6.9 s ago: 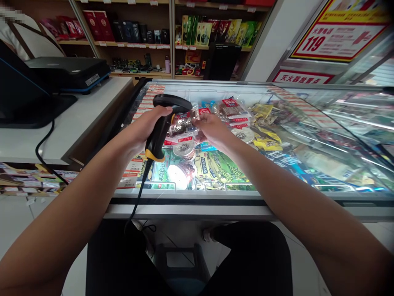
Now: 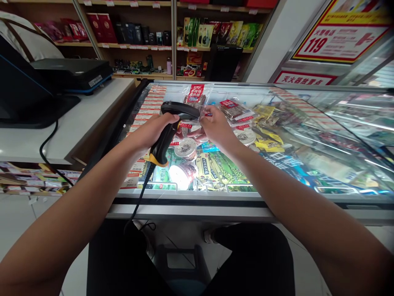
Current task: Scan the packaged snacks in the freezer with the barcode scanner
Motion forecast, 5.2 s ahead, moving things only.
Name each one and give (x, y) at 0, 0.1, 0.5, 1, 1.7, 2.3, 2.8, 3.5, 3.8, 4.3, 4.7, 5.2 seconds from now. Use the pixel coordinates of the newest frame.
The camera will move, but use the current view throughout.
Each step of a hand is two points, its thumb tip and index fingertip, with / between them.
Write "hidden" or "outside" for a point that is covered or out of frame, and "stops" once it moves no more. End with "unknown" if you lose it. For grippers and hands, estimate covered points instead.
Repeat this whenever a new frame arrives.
black and yellow barcode scanner: (169, 129) (169, 130) (170, 129) (159, 128) (163, 129) (165, 128) (166, 129) (162, 119) (162, 121) (159, 128) stops
clear snack packet with red label: (195, 104) (195, 104) (195, 104) (229, 111) (236, 111) (236, 111) (236, 111) hidden hidden hidden hidden hidden
clear snack packet with red label: hidden hidden hidden (173, 131) (177, 134) (198, 109) (197, 110) (232, 110) (234, 110) (241, 109) (240, 113) (238, 114)
left hand: (179, 116)/(181, 130) (179, 117)/(180, 130) (179, 117)/(178, 130) (168, 117)/(164, 125) (174, 117)/(173, 127) (176, 113)/(176, 130) (179, 115)/(177, 134) (170, 133)/(161, 125) (169, 133)/(160, 125) (202, 123)/(191, 107) unknown
right hand: (197, 117)/(196, 108) (196, 117)/(197, 109) (201, 115)/(198, 109) (225, 116)/(224, 113) (182, 133)/(184, 141) (204, 105)/(204, 115) (205, 108)/(203, 118) (224, 113)/(229, 113) (231, 102)/(232, 104) unknown

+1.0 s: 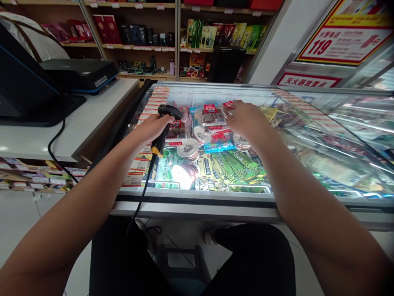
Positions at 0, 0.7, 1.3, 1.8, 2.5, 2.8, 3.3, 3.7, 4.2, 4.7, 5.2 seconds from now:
black and yellow barcode scanner: (163, 128) (167, 129) (170, 128) (170, 130) (166, 119) (166, 121) (163, 128) stops
clear snack packet with red label: (212, 118) (212, 118) (212, 118) (212, 118) (212, 118) (212, 118) (212, 118) (214, 117) (216, 116) (212, 126) (209, 127)
clear snack packet with red label: (177, 132) (181, 134) (202, 110) (201, 111) (236, 111) (238, 112) (244, 111) (243, 114) (241, 115) (230, 126) (231, 125)
left hand: (172, 117)/(168, 125) (178, 117)/(177, 127) (181, 113)/(181, 131) (184, 116)/(182, 134) (174, 133)/(165, 125) (172, 133)/(163, 125) (206, 123)/(195, 108) unknown
right hand: (228, 117)/(227, 114) (186, 134)/(188, 141) (208, 107)/(207, 116) (208, 109)/(206, 119) (227, 115)/(232, 114) (234, 104)/(235, 105) unknown

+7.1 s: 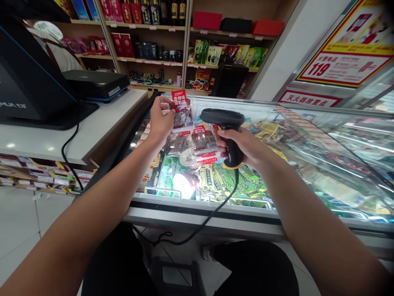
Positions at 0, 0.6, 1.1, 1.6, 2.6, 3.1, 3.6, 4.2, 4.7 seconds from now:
black and yellow barcode scanner: (230, 136) (226, 139) (230, 135) (229, 134) (230, 134) (222, 143) (224, 141) (224, 141) (233, 134)
clear snack packet with red label: hidden hidden hidden (202, 141) (183, 120) (175, 117) (170, 140) (167, 133) (167, 133)
clear snack packet with red label: (181, 113) (177, 110) (155, 134) (153, 134) (146, 137) stops
left hand: (173, 112)/(173, 103) (168, 111)/(168, 101) (156, 126)/(153, 120) (158, 138)/(155, 129) (177, 114)/(177, 108) (168, 110)/(167, 104) (164, 135)/(166, 122) (175, 147)/(180, 133) (189, 137)/(187, 136)
right hand: (214, 132)/(219, 136) (210, 138)/(217, 140) (216, 133)/(221, 135) (216, 132)/(222, 136) (217, 128)/(220, 132) (208, 134)/(215, 144) (211, 131)/(216, 138) (211, 134)/(216, 140) (221, 126)/(224, 132)

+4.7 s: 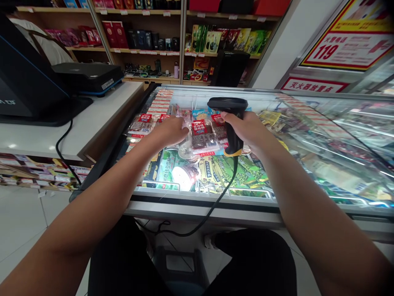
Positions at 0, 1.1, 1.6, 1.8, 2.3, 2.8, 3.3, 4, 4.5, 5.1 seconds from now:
black and yellow barcode scanner: (231, 123) (223, 133) (222, 133) (222, 133) (223, 132) (224, 131) (234, 126) (239, 123) (235, 126) (230, 131)
clear snack packet with red label: (220, 127) (220, 127) (220, 127) (220, 127) (220, 127) (220, 127) (220, 127) (220, 127) (182, 110) (178, 110)
clear snack packet with red label: (202, 136) (177, 109) (175, 109) (174, 109) (143, 114) (141, 118) (139, 124) stops
left hand: (187, 129)/(184, 128) (166, 100)/(167, 95) (167, 99)/(166, 94) (165, 98)/(166, 94) (135, 99)/(133, 96) (160, 124)/(154, 118) (189, 128)/(186, 131) (210, 133)/(209, 130) (177, 110)/(181, 103) (171, 109)/(175, 100)
right hand: (219, 115)/(223, 121) (208, 128)/(216, 135) (208, 126)/(216, 135) (208, 126)/(216, 135) (208, 125)/(215, 132) (209, 123)/(216, 132) (218, 119)/(225, 128) (225, 114)/(230, 121) (220, 117)/(221, 120) (212, 123)/(220, 130)

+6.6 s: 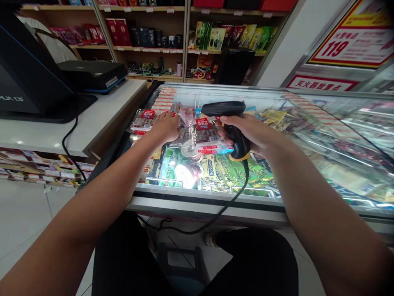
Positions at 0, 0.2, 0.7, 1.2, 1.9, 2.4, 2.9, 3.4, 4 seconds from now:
black and yellow barcode scanner: (233, 128) (234, 129) (233, 131) (234, 127) (234, 128) (232, 127) (249, 121) (247, 124) (241, 116)
clear snack packet with red label: hidden hidden (207, 128) (186, 98) (183, 95) (145, 114) (144, 117) stops
left hand: (179, 130)/(179, 124) (189, 126)/(187, 129) (199, 127)/(196, 118) (178, 102)/(176, 95) (175, 104)/(174, 94) (145, 110)/(139, 102) (168, 121)/(165, 114) (218, 138)/(218, 133) unknown
right hand: (217, 120)/(221, 125) (217, 120)/(221, 125) (215, 125)/(220, 128) (218, 121)/(226, 127) (217, 123)/(224, 128) (216, 122)/(224, 126) (236, 112)/(240, 120) (233, 115)/(239, 121) (229, 107)/(229, 113)

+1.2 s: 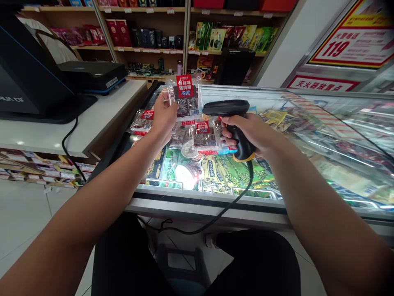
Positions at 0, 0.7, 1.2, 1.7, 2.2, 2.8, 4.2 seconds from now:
black and yellow barcode scanner: (235, 127) (235, 128) (233, 128) (250, 122) (247, 124) (242, 117) (235, 130)
clear snack packet with red label: (186, 98) (183, 95) (145, 115) (144, 117) stops
clear snack packet with red label: (205, 137) (205, 137) (205, 137) (205, 137) (209, 137) hidden (166, 118)
left hand: (179, 103)/(176, 96) (175, 104)/(174, 94) (145, 110)/(138, 102) (168, 121)/(165, 114) (218, 139)/(219, 133) unknown
right hand: (219, 121)/(227, 128) (218, 124)/(225, 128) (217, 123)/(225, 127) (236, 113)/(241, 120) (234, 116)/(240, 121) (230, 107)/(230, 113) (220, 122)/(224, 128)

